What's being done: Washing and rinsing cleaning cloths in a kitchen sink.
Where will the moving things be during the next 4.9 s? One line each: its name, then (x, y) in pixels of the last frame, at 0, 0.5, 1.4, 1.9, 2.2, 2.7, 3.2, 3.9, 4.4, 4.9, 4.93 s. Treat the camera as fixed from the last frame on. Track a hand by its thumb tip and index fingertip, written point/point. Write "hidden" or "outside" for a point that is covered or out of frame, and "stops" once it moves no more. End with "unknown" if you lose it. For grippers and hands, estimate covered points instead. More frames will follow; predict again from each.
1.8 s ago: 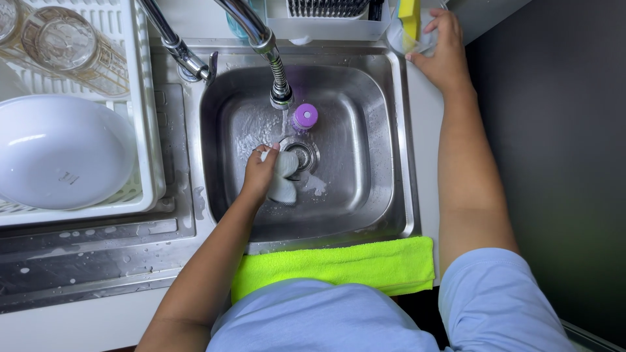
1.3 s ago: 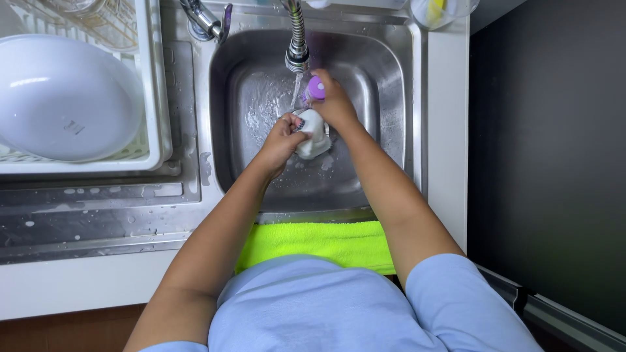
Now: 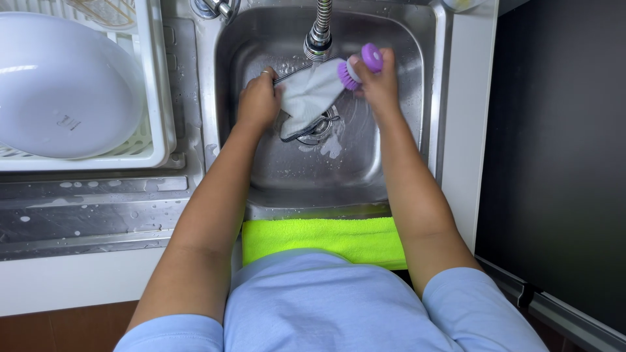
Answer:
white dishcloth with dark trim: (308, 96) (296, 114) (295, 113) (298, 115) (307, 108) (306, 109) (322, 95) (300, 91) stops
purple scrub brush: (359, 66) (306, 73) (309, 82) (311, 82) (359, 63) (339, 84) (390, 51) (344, 69) (313, 90) (315, 97) (321, 94)
left hand: (285, 93)/(277, 83) (272, 110)/(263, 100) (276, 112)/(267, 101) (271, 113)/(265, 99) (274, 107)/(271, 100) (298, 78)/(308, 83) (292, 77)/(290, 68) (266, 99)/(272, 85) (294, 127)/(296, 85) (292, 129)/(293, 80) (292, 129)/(293, 79)
right hand: (354, 59)/(371, 53) (297, 85)/(311, 58) (303, 89)/(323, 61) (312, 87)/(331, 59) (349, 62)/(374, 50) (361, 77)/(334, 83) (403, 52)/(379, 55) (332, 74)/(355, 57) (307, 100)/(311, 70) (312, 106)/(314, 80) (318, 105)/(318, 77)

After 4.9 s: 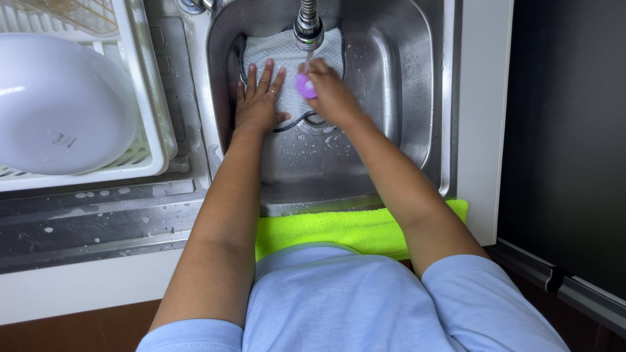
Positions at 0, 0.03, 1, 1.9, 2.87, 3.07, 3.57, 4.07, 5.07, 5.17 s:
white dishcloth with dark trim: (290, 76) (291, 78) (285, 71) (261, 62) (298, 57) (297, 51) (304, 46) (298, 57) (317, 110) (319, 105)
purple scrub brush: (307, 85) (313, 81) (294, 81) (326, 31) hidden hidden hidden hidden outside outside
chrome faucet lever: (215, 6) (215, 6) (215, 6) (215, 6) (215, 6) (215, 6) (215, 6) (215, 6) (216, 13) (257, 8)
left hand: (288, 121)/(283, 69) (287, 121)/(283, 68) (287, 122)/(281, 68) (301, 32)/(316, 30) (288, 95)/(285, 51) (278, 77)/(281, 57) (285, 36)/(281, 29) (311, 43)/(298, 26) (264, 29)/outside (320, 83)/(298, 48)
right hand: (306, 96)/(304, 67) (312, 93)/(309, 64) (297, 90)/(299, 59) (307, 44)/(331, 18) outside outside (320, 27)/(312, 33) (317, 24)/(294, 34) (321, 74)/(327, 70) (333, 65)/(318, 79)

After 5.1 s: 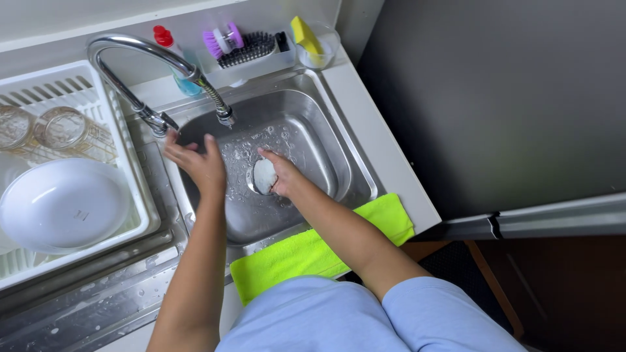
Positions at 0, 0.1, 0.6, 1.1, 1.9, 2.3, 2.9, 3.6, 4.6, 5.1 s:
white dishcloth with dark trim: (264, 175) (268, 175) (282, 175) hidden hidden (305, 160) (308, 167) hidden hidden (291, 199)
chrome faucet lever: (169, 122) (183, 113) stops
left hand: (210, 136)/(176, 128) (257, 156)/(235, 141) (296, 189)/(277, 162) (289, 177)/(272, 161) (307, 174)/(303, 167) (298, 169)/(295, 150) (297, 158)/(299, 150) (297, 169)/(296, 163) (287, 184)/(287, 180) (282, 180)/(272, 173)
right hand: (260, 154)/(264, 151) (269, 149)/(264, 161) (279, 153)/(270, 160) (294, 190)/(278, 156) (313, 170)/(309, 167) (301, 177)/(299, 149) (312, 165)/(307, 158) (312, 171)/(309, 165) (303, 183)/(300, 179) (295, 166)/(297, 166)

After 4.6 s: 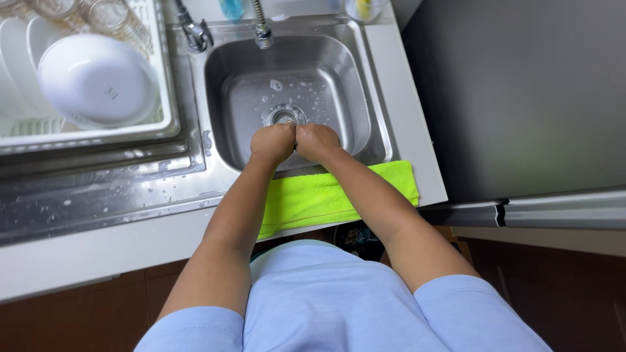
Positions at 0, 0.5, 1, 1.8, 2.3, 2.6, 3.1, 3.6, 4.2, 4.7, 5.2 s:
white dishcloth with dark trim: hidden (289, 156) (293, 112) (269, 116) (278, 131) (229, 138) (79, 220) (23, 261) (81, 264) (30, 262) outside
left hand: (287, 140)/(288, 137) (283, 136)/(275, 127) (298, 115)/(291, 106) (262, 112)/(275, 123) (254, 126)/(246, 117) (205, 148)/(203, 142) (47, 216)/(42, 206) outside (22, 269)/(21, 264) outside outside
right hand: (302, 143)/(301, 140) (298, 127)/(301, 128) (346, 61)/(352, 68) (255, 108)/(270, 112) (301, 127)/(298, 123) (266, 121)/(263, 124) (114, 167)/(117, 174) (78, 229)/(79, 224) (128, 239)/(127, 224) (93, 238)/(90, 217) (2, 222)/outside

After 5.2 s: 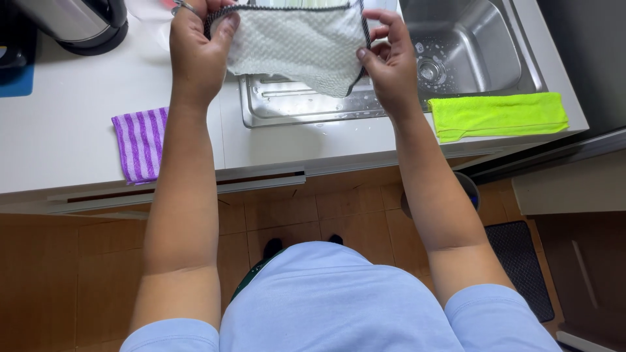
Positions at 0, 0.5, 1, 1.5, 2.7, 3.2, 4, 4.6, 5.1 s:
white dishcloth with dark trim: (293, 47) (296, 130) (305, 128) (296, 136) (262, 99) (272, 88) (324, 90) (397, 95) (400, 93)
left hand: (235, 14)/(232, 11) (267, 123)/(264, 119) (292, 126)/(285, 104) (312, 156)/(281, 115) (263, 128)/(254, 103) (271, 115)/(268, 87) (316, 119)/(317, 90) (378, 122)/(376, 98) (382, 122)/(385, 97)
right hand: (355, 54)/(367, 16) (338, 153)/(330, 134) (324, 142)/(329, 117) (299, 124)/(302, 120) (265, 130)/(264, 104) (272, 116)/(273, 89) (318, 119)/(323, 91) (380, 122)/(384, 99) (383, 123)/(392, 100)

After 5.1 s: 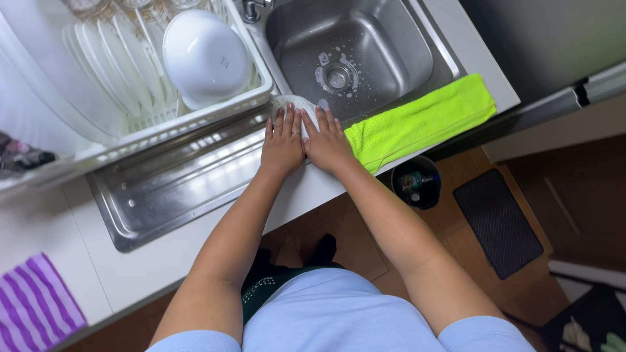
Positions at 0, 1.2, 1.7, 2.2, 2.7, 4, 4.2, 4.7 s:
white dishcloth with dark trim: (296, 112) (297, 131) stops
neon green towel: (421, 121) (433, 111) (427, 121) (448, 124) (406, 82) (422, 8) (401, 36) (374, 42)
left hand: (304, 137)/(296, 109) (371, 169)/(374, 136) (376, 157)/(378, 145) (386, 150)/(376, 137) (386, 128)/(362, 78) (345, 64)/(359, 70) (365, 75)/(367, 73) (343, 59)/(344, 65)
right hand: (305, 138)/(304, 110) (429, 133)/(449, 120) (436, 123)/(455, 107) (466, 113)/(466, 99) (444, 62)/(432, 40) (366, 100)/(374, 93) (344, 132)/(347, 129) (326, 122)/(322, 121)

